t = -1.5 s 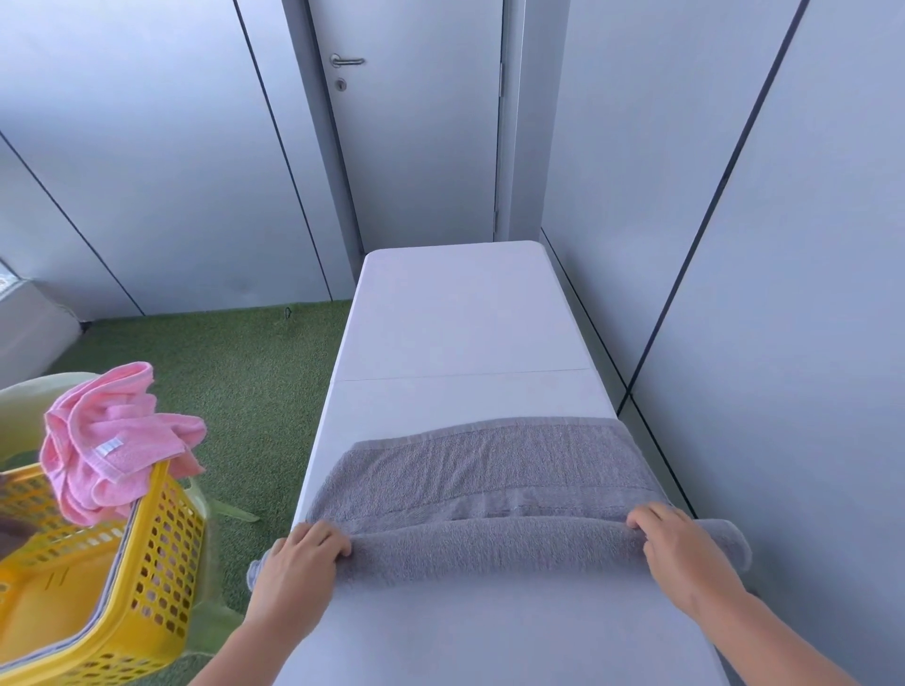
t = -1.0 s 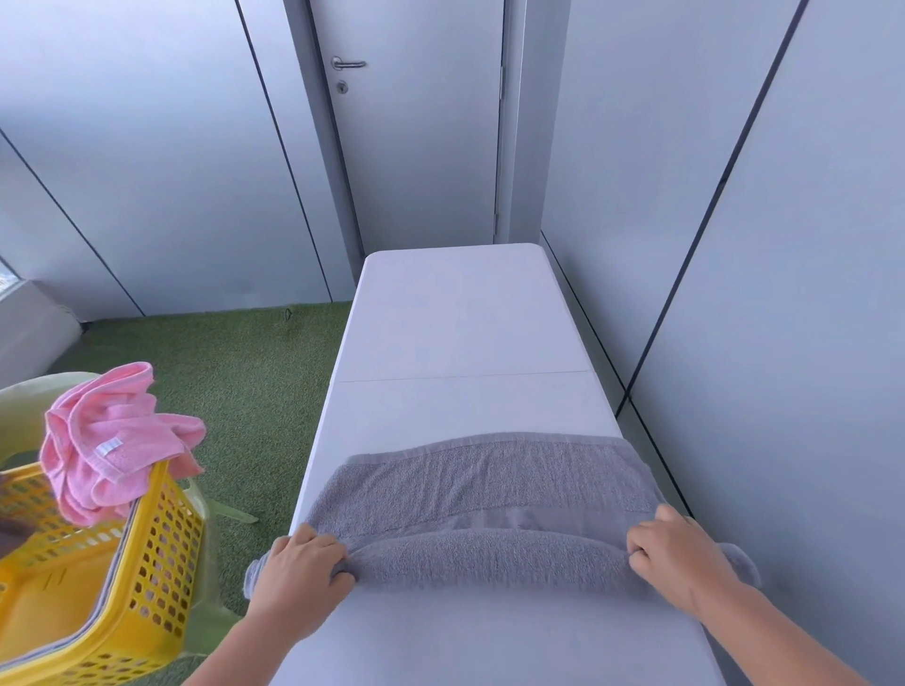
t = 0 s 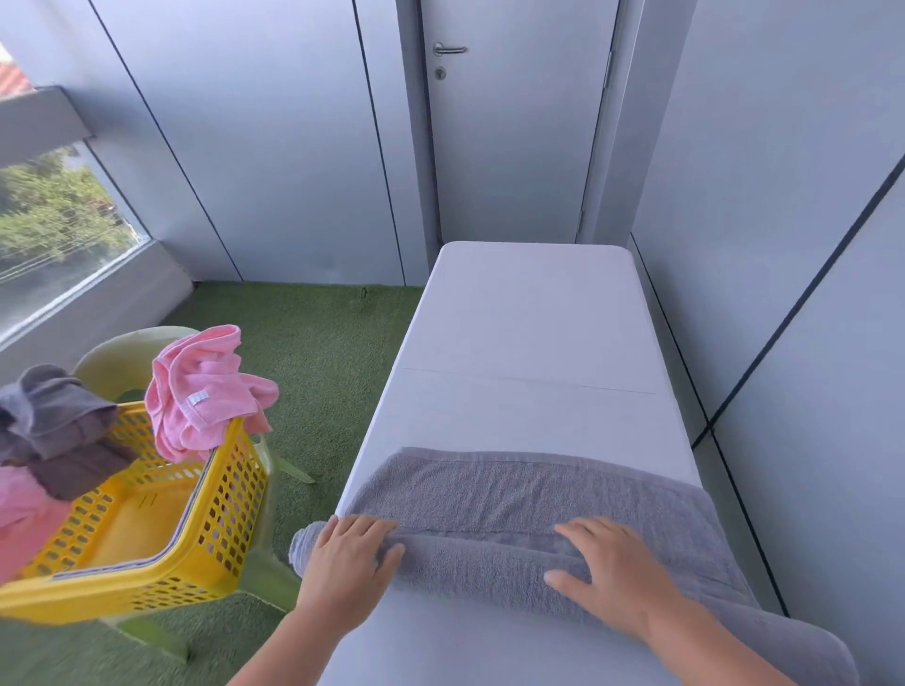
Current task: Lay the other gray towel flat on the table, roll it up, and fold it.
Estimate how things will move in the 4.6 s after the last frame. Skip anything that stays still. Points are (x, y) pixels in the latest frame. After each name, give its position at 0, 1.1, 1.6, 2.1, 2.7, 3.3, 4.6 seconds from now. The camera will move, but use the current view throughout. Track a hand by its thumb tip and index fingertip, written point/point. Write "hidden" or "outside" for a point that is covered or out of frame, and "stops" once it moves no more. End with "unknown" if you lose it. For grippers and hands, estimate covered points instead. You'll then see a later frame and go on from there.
gray towel: (530, 545) (485, 517) (514, 545) (544, 545) (539, 563) (533, 564) (541, 572)
left hand: (397, 547)/(398, 531) (376, 446)/(363, 449) (469, 512)/(475, 479) (435, 551)/(434, 525) (373, 611)/(374, 594) (384, 605)/(392, 565) (393, 560)/(388, 549)
right hand: (549, 569)/(554, 520) (459, 445)/(453, 449) (531, 522)/(534, 479) (691, 591)/(692, 560) outside/(706, 674) (705, 676)/(685, 614) (697, 593)/(694, 603)

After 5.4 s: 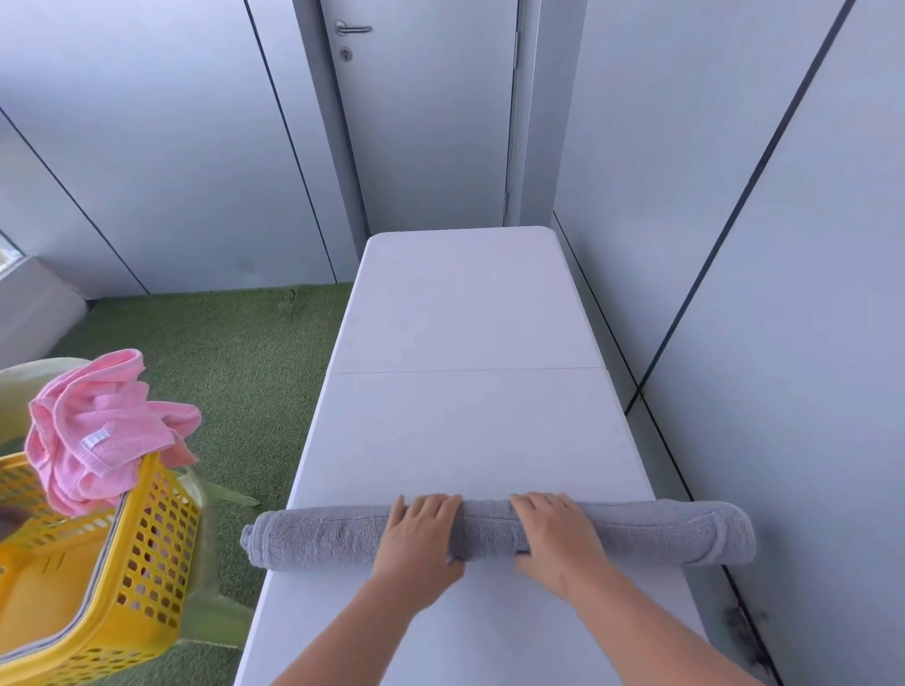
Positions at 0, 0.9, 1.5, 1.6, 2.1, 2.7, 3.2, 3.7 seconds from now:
gray towel: (492, 530) (485, 477) (483, 469) (482, 507) (498, 517) (494, 525) (367, 503) outside
left hand: (462, 559)/(461, 497) (338, 492)/(346, 458) (458, 519)/(433, 490) (464, 511)/(470, 523) (498, 551)/(497, 468) (420, 565)/(450, 482) (290, 582)/(296, 476) outside
right hand: (518, 563)/(513, 506) (628, 493)/(621, 472) (517, 500)/(538, 479) (483, 518)/(518, 483) (526, 563)/(501, 484) (567, 553)/(534, 473) (455, 501)/(409, 421) outside

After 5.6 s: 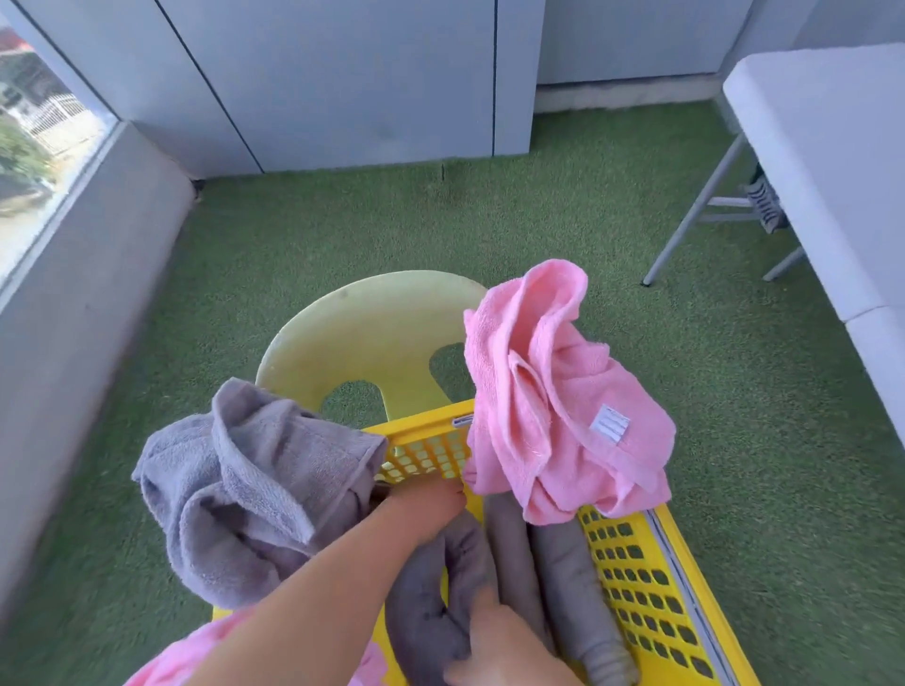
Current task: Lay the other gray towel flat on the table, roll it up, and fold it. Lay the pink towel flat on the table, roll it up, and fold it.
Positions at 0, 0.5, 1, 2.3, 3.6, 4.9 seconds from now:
gray towel: (441, 594) (456, 578) (468, 566) (478, 563) stops
pink towel: (563, 403) (563, 403) (563, 403) (551, 405) outside outside

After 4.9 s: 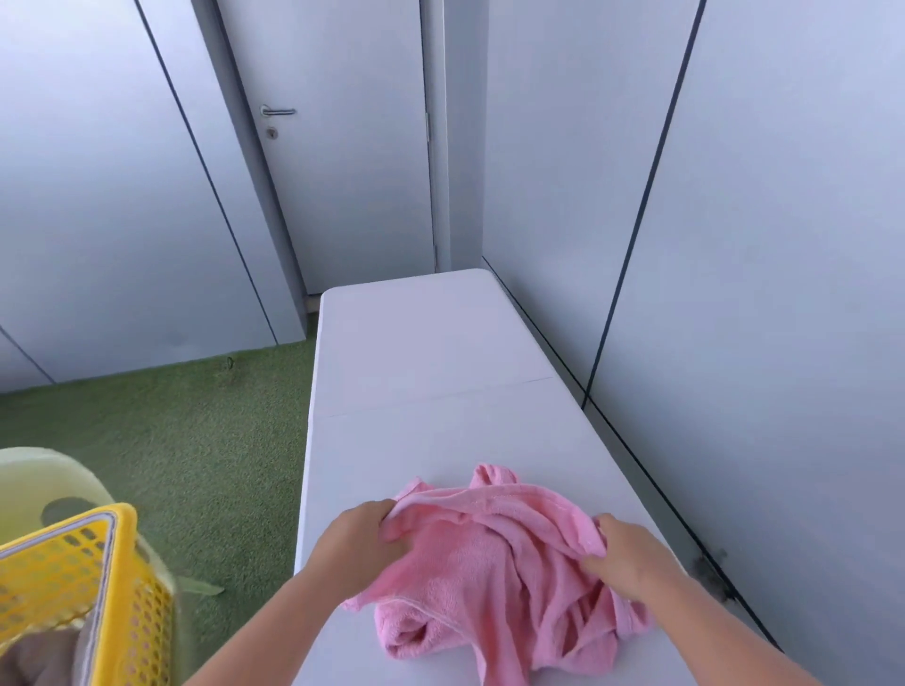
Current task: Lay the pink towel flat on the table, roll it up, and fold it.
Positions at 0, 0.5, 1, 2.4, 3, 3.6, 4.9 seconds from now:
pink towel: (495, 577) (464, 562) (447, 334) (444, 438) (468, 482) (466, 489) (457, 483)
left hand: (403, 538)/(389, 541) (444, 582)/(443, 565) (356, 300)/(359, 304) (258, 685)/(272, 638) outside outside (416, 651)/(399, 599)
right hand: (585, 559)/(595, 547) (538, 561)/(517, 550) (507, 287)/(504, 295) (699, 569)/(650, 525) (800, 681)/(746, 645) outside (585, 616)/(586, 560)

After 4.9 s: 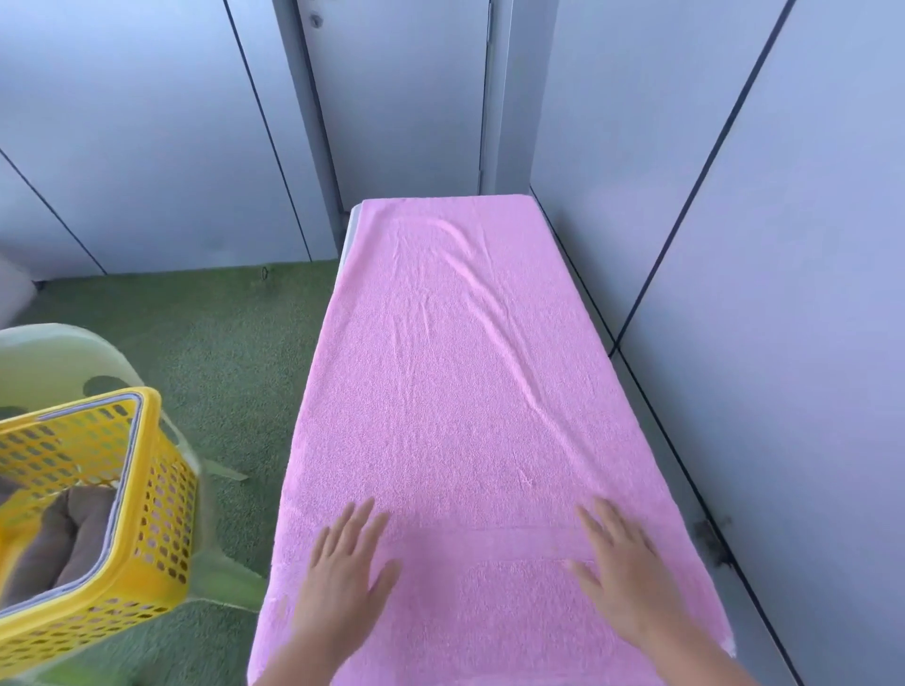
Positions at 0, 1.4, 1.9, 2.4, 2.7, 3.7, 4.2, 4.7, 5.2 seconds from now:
pink towel: (474, 424) (474, 424) (471, 404) (467, 396) (465, 392) (465, 382) stops
left hand: (396, 559)/(387, 511) (349, 415)/(347, 390) (309, 402)/(306, 419) (300, 372)/(298, 365) (307, 384)/(298, 407) (313, 346)/(321, 336) (320, 341)/(322, 329) (363, 379)/(360, 364) (424, 481)/(424, 447)
right hand: (567, 555)/(578, 504) (554, 408)/(559, 386) (610, 388)/(615, 407) (618, 349)/(618, 346) (622, 357)/(626, 353) (602, 330)/(602, 328) (585, 330)/(583, 328) (550, 377)/(557, 362) (498, 485)/(497, 448)

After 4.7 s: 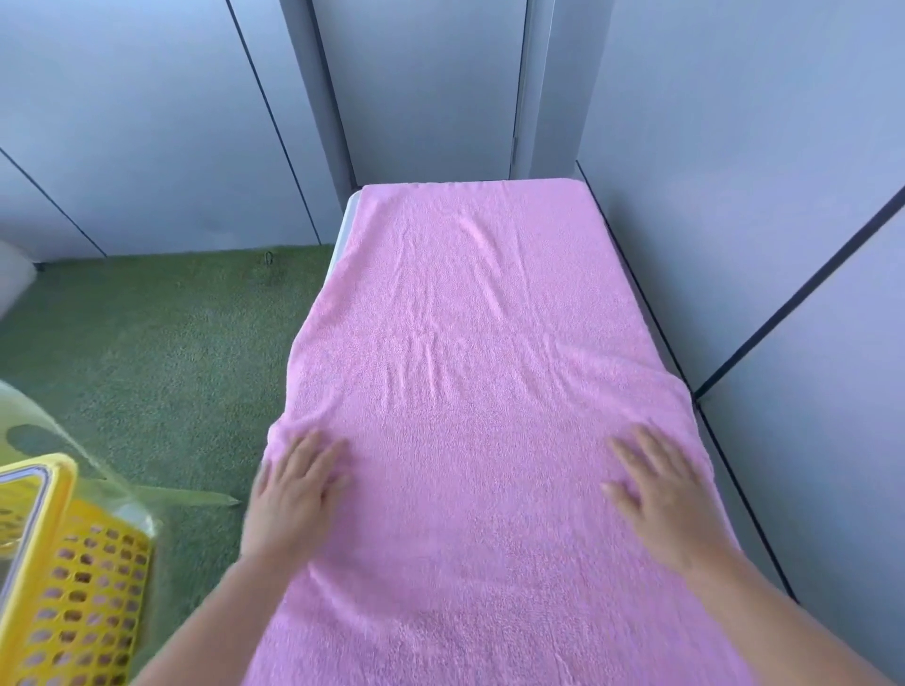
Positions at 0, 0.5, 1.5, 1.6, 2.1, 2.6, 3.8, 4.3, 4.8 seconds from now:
pink towel: (484, 424) (484, 424) (494, 495) (492, 496) (481, 511) (486, 515) (478, 492) (477, 498) (481, 472)
left hand: (336, 474)/(337, 441) (413, 678)/(417, 607) outside outside outside outside outside outside outside
right hand: (613, 482)/(620, 446) (530, 685)/(530, 608) outside outside outside outside outside outside outside

